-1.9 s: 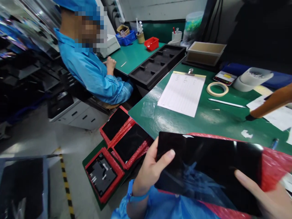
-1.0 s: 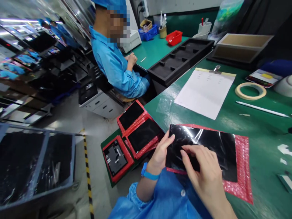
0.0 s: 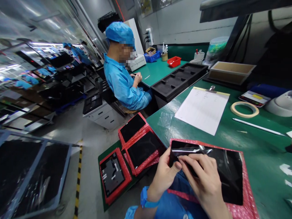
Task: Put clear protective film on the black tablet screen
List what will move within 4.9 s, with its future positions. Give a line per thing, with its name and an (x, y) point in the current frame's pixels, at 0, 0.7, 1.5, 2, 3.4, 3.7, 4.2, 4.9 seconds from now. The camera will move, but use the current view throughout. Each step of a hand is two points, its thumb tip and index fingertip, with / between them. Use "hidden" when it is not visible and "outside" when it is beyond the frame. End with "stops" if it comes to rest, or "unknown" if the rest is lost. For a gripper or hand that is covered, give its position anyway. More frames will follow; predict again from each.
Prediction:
black tablet with clear film: (206, 170) (206, 171) (207, 174) (198, 175) (214, 185) (212, 188) (213, 188) (211, 187)
white wiping cloth: outside outside outside outside hidden (230, 174) (232, 174) (228, 172)
left hand: (183, 162)/(187, 147) (187, 156)/(184, 148) (186, 161)/(181, 146) (181, 160)/(175, 151) (191, 187)/(190, 168) (192, 189)/(191, 171) (192, 189)/(189, 174) (194, 187)/(189, 172)
right hand: (188, 161)/(183, 158) (189, 165)/(181, 159) (196, 166)/(184, 166) (268, 207)/(245, 204) unknown

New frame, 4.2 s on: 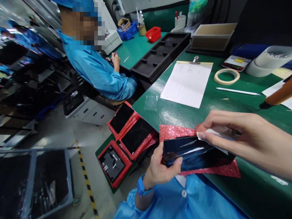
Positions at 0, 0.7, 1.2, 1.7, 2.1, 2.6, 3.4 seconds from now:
black tablet with clear film: (198, 153) (197, 152) (199, 152) (201, 151) (200, 144) (200, 142) (199, 145)
white wiping cloth: (212, 137) (212, 136) (221, 127) (192, 125) (217, 117) (203, 117) (154, 124)
left hand: (181, 159)/(177, 146) (182, 157)/(177, 145) (183, 153)/(177, 140) (185, 148)/(176, 133) (181, 146)/(173, 128) (186, 153)/(181, 133) (188, 150)/(181, 128)
right hand: (198, 131)/(202, 136) (194, 130)/(198, 136) (203, 126)/(206, 129) (175, 123)/(181, 125) (200, 117)/(206, 122) (195, 114)/(199, 120) (160, 119)/(164, 124)

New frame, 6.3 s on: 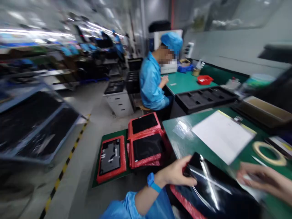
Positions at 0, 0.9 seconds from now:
black tablet with clear film: (219, 192) (214, 198)
white wiping cloth: (252, 185) (210, 160)
left hand: (206, 198)/(200, 165) (197, 185)/(195, 161)
right hand: (230, 177)/(235, 188) (197, 155)/(199, 157)

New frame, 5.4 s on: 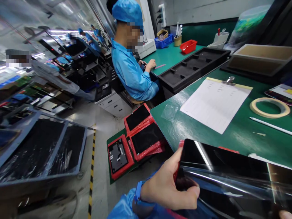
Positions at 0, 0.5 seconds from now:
black tablet with clear film: (237, 186) (254, 208)
left hand: (206, 208)/(208, 160) (186, 189)/(192, 162)

